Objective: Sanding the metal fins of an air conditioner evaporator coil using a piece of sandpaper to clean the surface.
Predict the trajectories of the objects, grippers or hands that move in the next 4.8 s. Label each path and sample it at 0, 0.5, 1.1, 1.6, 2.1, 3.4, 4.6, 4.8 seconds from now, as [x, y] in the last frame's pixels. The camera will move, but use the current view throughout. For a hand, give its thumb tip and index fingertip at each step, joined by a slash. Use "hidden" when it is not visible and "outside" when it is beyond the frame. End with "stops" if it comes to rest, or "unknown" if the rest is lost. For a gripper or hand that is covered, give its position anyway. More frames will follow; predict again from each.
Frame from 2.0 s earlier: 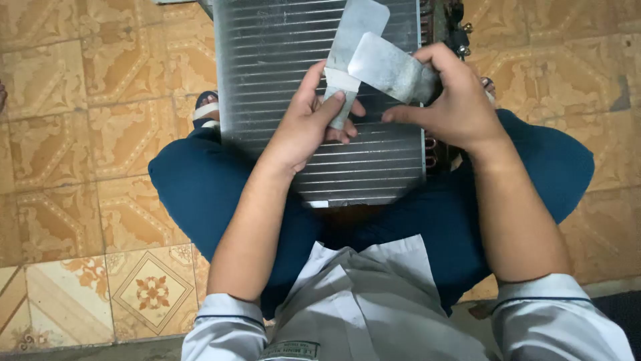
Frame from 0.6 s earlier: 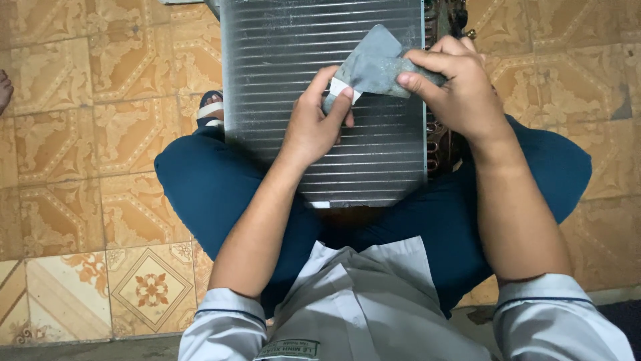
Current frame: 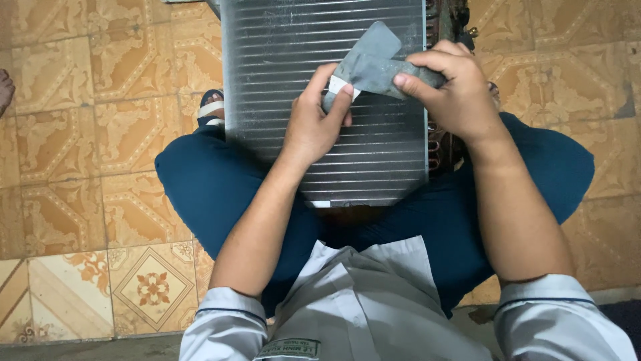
metal scraper blade with white tape: [351, 68] [352, 67] [356, 64] [358, 63] [357, 63] [377, 117] stops
plain grey metal scraper blade: [392, 76] [392, 76] [392, 75] [397, 72] [412, 53] [397, 104] stops
left hand: [349, 89]/[348, 69] [351, 88]/[351, 68] [355, 98]/[351, 64] [345, 84]/[353, 60] [350, 86]/[351, 65] [363, 142]/[367, 121] [361, 138]/[366, 124] [362, 138]/[366, 117]
right hand: [399, 83]/[405, 66] [398, 79]/[406, 63] [400, 78]/[405, 67] [403, 77]/[414, 60] [422, 59]/[432, 46] [413, 114]/[421, 104] [410, 110]/[414, 107] [411, 110]/[413, 106]

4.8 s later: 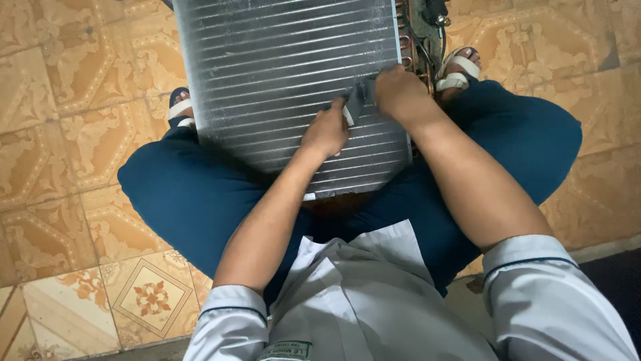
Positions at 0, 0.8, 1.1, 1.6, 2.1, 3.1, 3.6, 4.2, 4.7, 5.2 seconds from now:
metal scraper blade with white tape: [352, 104] [353, 107] [353, 107] [349, 91] [354, 101] stops
plain grey metal scraper blade: [370, 90] [369, 92] [367, 88] [368, 74] [380, 83] [376, 90] [376, 88] [375, 89] [374, 88] [383, 60]
left hand: [340, 127]/[342, 105] [343, 122]/[348, 106] [344, 119]/[348, 103] [340, 109]/[346, 86] [343, 122]/[348, 96] [348, 124]/[354, 106] [349, 122]/[353, 104] [345, 129]/[352, 103] [351, 119]/[353, 102] [348, 118]/[353, 102]
right hand: [388, 92]/[389, 88] [387, 97]/[386, 97] [379, 99]/[383, 98] [379, 101]/[389, 75] [402, 83]/[406, 77] [396, 87]/[398, 87] [397, 88]/[400, 86] [394, 88]/[397, 86] [396, 87]/[396, 88] [402, 68]/[408, 60]

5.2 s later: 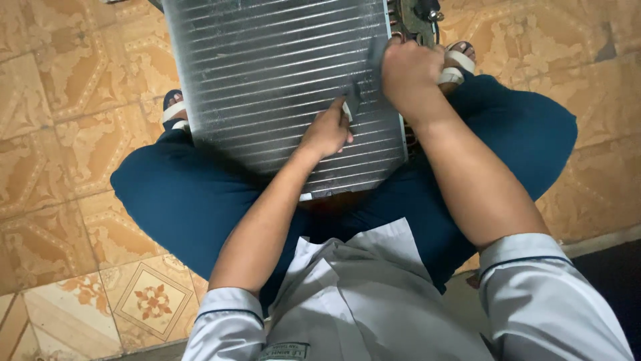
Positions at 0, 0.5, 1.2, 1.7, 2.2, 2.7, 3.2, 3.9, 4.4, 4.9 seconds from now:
metal scraper blade with white tape: [351, 103] [333, 89] [343, 94] [350, 94] [353, 97] [352, 98] [353, 97] [354, 99] [354, 101] [351, 104]
plain grey metal scraper blade: [378, 56] [372, 63] [381, 73] [376, 79] [375, 75] [374, 76] [373, 75] [371, 75] [371, 78] [378, 82]
left hand: [343, 116]/[349, 100] [333, 112]/[323, 82] [341, 117]/[334, 89] [342, 121]/[340, 92] [345, 113]/[347, 91] [345, 112]/[343, 94] [346, 113]/[350, 98] [348, 113]/[349, 96] [347, 122]/[351, 107] [344, 121]/[348, 114]
right hand: [398, 63]/[403, 55] [392, 71]/[398, 69] [397, 74]/[399, 78] [396, 80]/[398, 83] [400, 77]/[402, 74] [397, 78]/[402, 77] [396, 79]/[398, 72] [394, 79]/[395, 79] [392, 81]/[394, 79] [398, 81]/[401, 81]

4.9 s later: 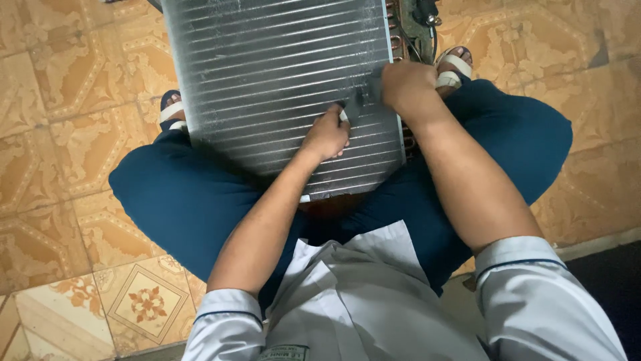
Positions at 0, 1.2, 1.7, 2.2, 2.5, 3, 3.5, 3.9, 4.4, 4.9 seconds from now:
metal scraper blade with white tape: [350, 107] [351, 110] [353, 108] [353, 108] [353, 107] [354, 106] [355, 98] [347, 92] [316, 63] [334, 99]
plain grey metal scraper blade: [376, 85] [375, 92] [375, 92] [375, 92] [373, 93] [369, 89] [374, 83] [386, 86] [400, 77] [384, 85]
left hand: [342, 124]/[346, 116] [341, 123]/[346, 113] [342, 120]/[347, 113] [342, 120]/[344, 106] [342, 119]/[345, 106] [347, 118]/[346, 102] [348, 112]/[350, 96] [339, 109]/[343, 88] [305, 96]/[309, 62] [315, 126]/[323, 92]
right hand: [396, 85]/[399, 85] [399, 93]/[400, 90] [403, 89]/[404, 86] [400, 96]/[401, 86] [399, 90]/[400, 85] [394, 113]/[392, 101] [398, 96]/[389, 81] [413, 97]/[409, 91] [442, 62]/[436, 54] [408, 110]/[404, 79]

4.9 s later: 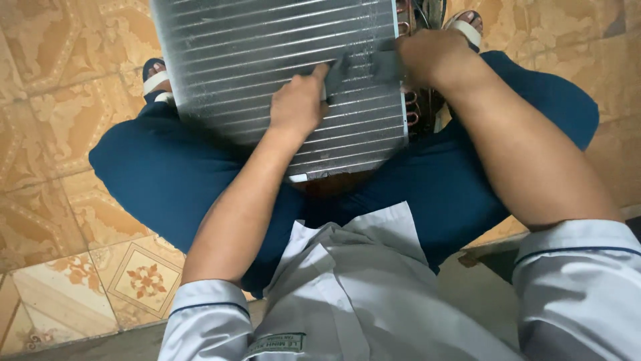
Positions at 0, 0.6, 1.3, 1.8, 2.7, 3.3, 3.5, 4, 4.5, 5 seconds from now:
metal scraper blade with white tape: [335, 77] [348, 80] [353, 80] stops
plain grey metal scraper blade: [388, 62] [384, 62] [380, 63] [376, 63] [372, 64] [372, 65] [373, 69] stops
left hand: [315, 106]/[323, 69] [340, 107]/[335, 59] [341, 103]/[346, 63] [342, 105]/[346, 62] [347, 104]/[358, 83] [347, 99]/[357, 81] [351, 97]/[358, 75] [350, 98]/[355, 73] [350, 101]/[352, 77] [350, 101]/[357, 90]
right hand: [412, 89]/[409, 56] [406, 79]/[408, 56] [402, 82]/[405, 55] [402, 71]/[406, 66] [399, 68]/[401, 68] [398, 75]/[399, 70] [403, 84]/[404, 80] [399, 85]/[401, 77] [387, 94]/[398, 87] [393, 86]/[396, 75]

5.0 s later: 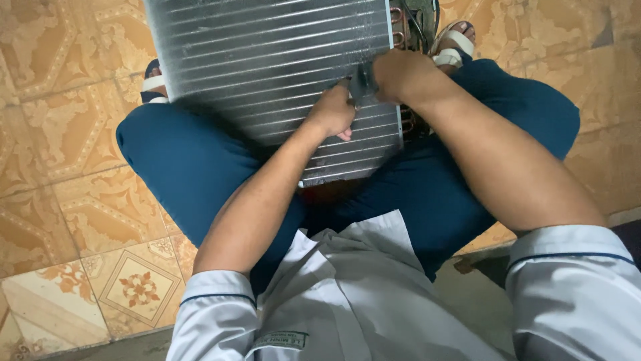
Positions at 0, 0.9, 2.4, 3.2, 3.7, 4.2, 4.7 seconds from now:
left hand: [348, 108]/[354, 96] [355, 109]/[356, 87] [352, 108]/[351, 82] [349, 112]/[356, 95] [348, 111]/[354, 89] stops
right hand: [389, 93]/[392, 82] [370, 91]/[382, 89] [381, 81]/[391, 79] [382, 86]/[388, 84] [384, 87]/[384, 86] [382, 89]/[390, 89] [392, 89]/[391, 92]

